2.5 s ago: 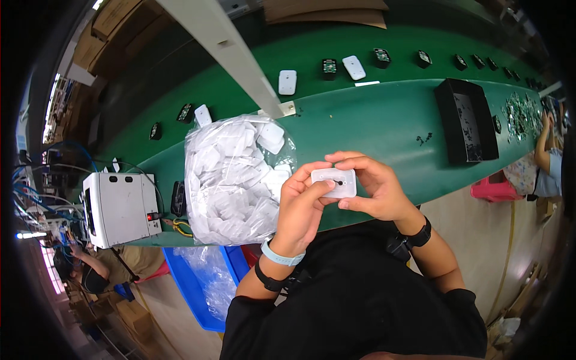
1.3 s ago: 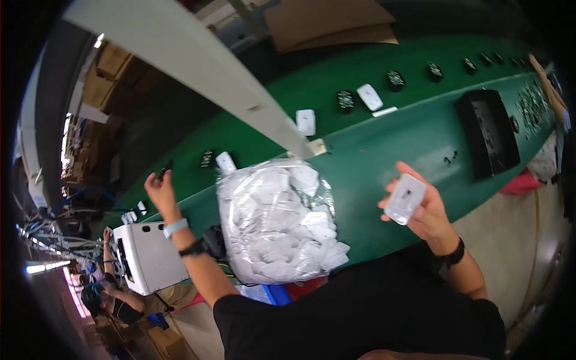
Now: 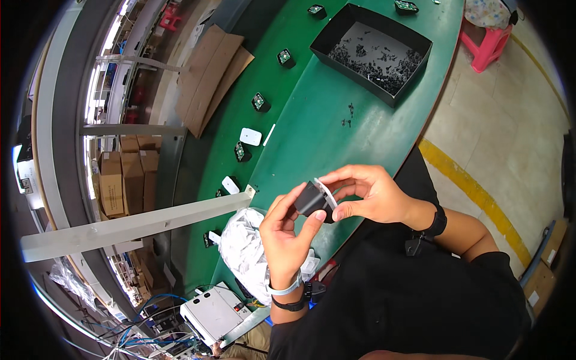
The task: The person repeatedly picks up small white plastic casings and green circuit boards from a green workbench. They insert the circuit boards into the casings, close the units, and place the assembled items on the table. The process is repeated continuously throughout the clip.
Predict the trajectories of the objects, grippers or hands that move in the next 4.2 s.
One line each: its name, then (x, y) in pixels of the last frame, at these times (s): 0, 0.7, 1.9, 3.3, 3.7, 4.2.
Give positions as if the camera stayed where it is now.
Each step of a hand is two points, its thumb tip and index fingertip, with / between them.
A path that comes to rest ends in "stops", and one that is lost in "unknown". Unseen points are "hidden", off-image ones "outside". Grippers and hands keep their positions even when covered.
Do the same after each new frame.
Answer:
white plastic cover: (326, 193) (305, 188) (254, 121) stops
black casing with circuit board: (311, 201) (287, 192) hidden hidden hidden hidden
small black button pin: hidden hidden hidden (308, 214) (295, 224) (302, 218)
left hand: (323, 212)/(305, 184) (305, 199)/(295, 181) (256, 215)/(249, 215) (301, 219)/(299, 202) (299, 225)/(295, 207) (303, 223)/(299, 207)
right hand: (335, 217)/(320, 181) (320, 211)/(319, 191) (340, 100)/(344, 97) (318, 213)/(313, 208) (305, 219)/(300, 216) (310, 218)/(308, 213)

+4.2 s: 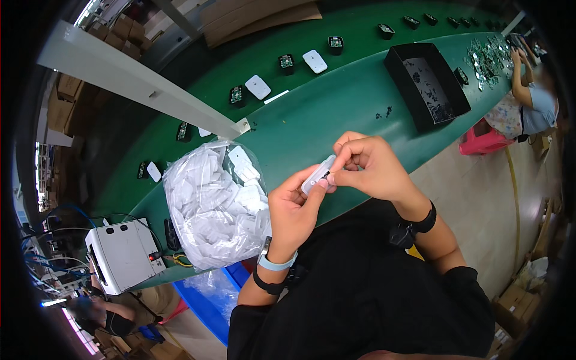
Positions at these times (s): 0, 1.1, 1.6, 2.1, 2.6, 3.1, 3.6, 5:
white plastic cover: (319, 175) (319, 176) (335, 171) (338, 160) (331, 156) (335, 173) (329, 160) hidden
black casing with circuit board: (143, 169) (143, 169) (143, 169) (133, 177) (188, 186) (354, 174) (355, 160) hidden
small black button pin: (325, 175) (330, 171) (346, 163) (348, 154) (331, 150) (370, 169) hidden hidden
left hand: (323, 181)/(323, 163) (321, 173)/(329, 163) (157, 174)/(157, 173) (135, 179)/(129, 181) (181, 195)/(169, 171) (356, 184)/(348, 153) (352, 172)/(352, 144) (152, 168)/(148, 177)
right hand: (333, 179)/(335, 172) (340, 191)/(335, 134) (355, 181)/(337, 134) (360, 164)/(340, 129) (351, 156)/(323, 130) (374, 182)/(366, 147) (368, 175)/(362, 147) (383, 137)/(384, 135)

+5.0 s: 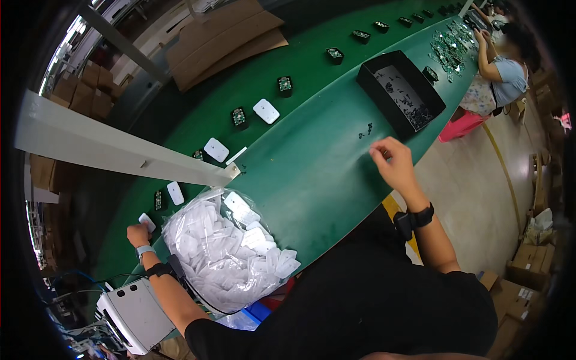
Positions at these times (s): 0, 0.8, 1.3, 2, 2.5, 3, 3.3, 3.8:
white plastic cover: (238, 205) (238, 205) (235, 200) (248, 199) (318, 215) (351, 215) (374, 231) (368, 239)
small black button pin: hidden (356, 136) (358, 158) (349, 190) (340, 208) (365, 222) (379, 229) hidden
left hand: (146, 221)/(144, 231) (245, 211)/(229, 212) (236, 210)/(225, 203) (244, 192)/(239, 184) (313, 214)/(309, 193) (346, 209)/(352, 201) (368, 237)/(368, 218) (363, 246)/(363, 229)
right hand: (372, 153)/(372, 150) (364, 138)/(365, 135) (363, 158)/(364, 156) (354, 190)/(356, 186) (344, 207)/(350, 201) (366, 214)/(376, 211) (384, 230)/(393, 228) (383, 240)/(390, 239)

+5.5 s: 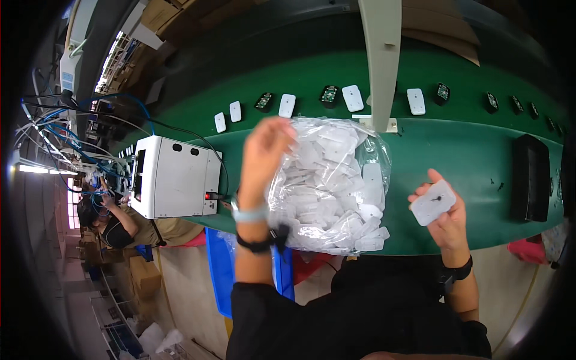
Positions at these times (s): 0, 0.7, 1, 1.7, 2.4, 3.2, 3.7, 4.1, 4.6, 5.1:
white plastic cover: (433, 202) (462, 199) (465, 215) (466, 224) (439, 209) (429, 217) (429, 226) (430, 231) (440, 234) (439, 224)
black casing with circuit board: (264, 101) (281, 115) (436, 223) (467, 222) (432, 209) (422, 224) (423, 233) (425, 237) (431, 239) (435, 222)
small black button pin: (437, 198) (464, 193) (467, 212) hidden hidden hidden hidden hidden hidden hidden
left hand: (289, 133)/(291, 125) (279, 138)/(264, 106) (418, 241)/(425, 197) (452, 236)/(459, 204) (431, 224)/(427, 191) (424, 233)/(427, 205) (425, 243)/(432, 213) (426, 246)/(431, 221) (433, 249)/(436, 214) (428, 231)/(425, 203)
right hand: (441, 217)/(429, 170) (477, 214)/(459, 165) (466, 234)/(470, 188) (459, 245)/(472, 211) (434, 232)/(443, 215) (423, 246)/(437, 216) (424, 252)/(438, 223) (426, 255)/(441, 228) (433, 260)/(447, 233) (433, 241)/(440, 210)

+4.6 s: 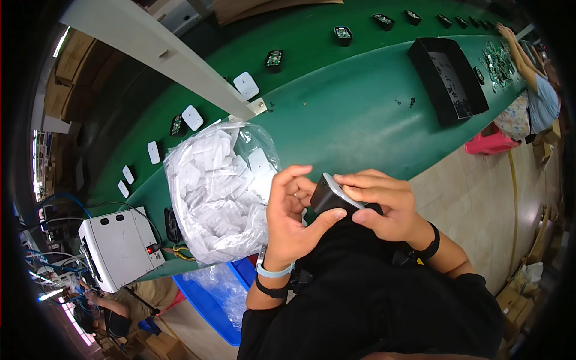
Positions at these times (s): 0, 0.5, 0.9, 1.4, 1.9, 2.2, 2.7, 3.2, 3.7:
white plastic cover: (340, 190) (341, 178) (345, 176) (376, 160) (375, 168) (377, 166) (364, 169) (356, 164) (287, 114)
black casing with circuit board: (328, 200) (325, 180) (321, 178) (317, 177) (321, 185) (333, 178) (345, 170) (344, 166) (281, 125)
small black button pin: hidden hidden (345, 171) (375, 155) (373, 162) (375, 161) hidden hidden hidden
left hand: (341, 208)/(321, 172) (332, 190)/(311, 165) (312, 178)/(307, 156) (307, 175)/(305, 145) (316, 181)/(318, 155) (320, 177)/(323, 145) (349, 190)/(328, 155) (345, 184)/(327, 152) (297, 147)/(267, 127)
right hand: (352, 217)/(346, 185) (342, 198)/(336, 163) (353, 190)/(344, 149) (394, 166)/(373, 130) (393, 175)/(372, 136) (393, 175)/(375, 135) (365, 192)/(363, 150) (359, 187)/(357, 158) (300, 131)/(297, 120)

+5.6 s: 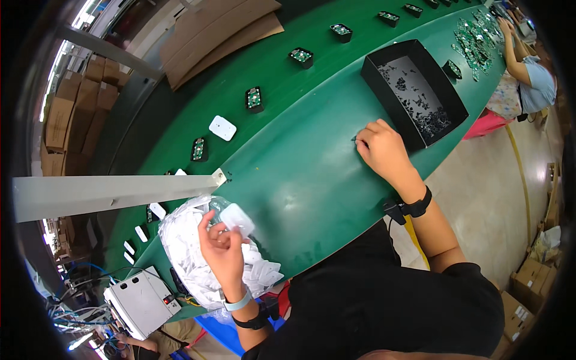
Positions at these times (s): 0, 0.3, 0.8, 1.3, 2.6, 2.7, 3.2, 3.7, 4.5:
white plastic cover: (237, 220) (278, 214) hidden hidden (293, 277) (292, 280) hidden hidden hidden
small black button pin: (355, 139) hidden hidden hidden (298, 277) (297, 278) hidden hidden hidden
left hand: (235, 228)/(214, 211) (277, 223)/(252, 190) (309, 236)/(318, 221) (298, 235)/(306, 219) (301, 281)/(280, 267) (298, 282)/(283, 271) (326, 280)/(323, 272) (323, 278)/(320, 269) (294, 272)/(289, 263)
right hand: (362, 143)/(363, 141) (362, 140)/(364, 138) (359, 129)/(359, 126) (360, 124)/(362, 122) (310, 277)/(307, 277) (309, 275)/(304, 273) (323, 254)/(318, 253) (321, 251)/(314, 250) (293, 249)/(285, 246)

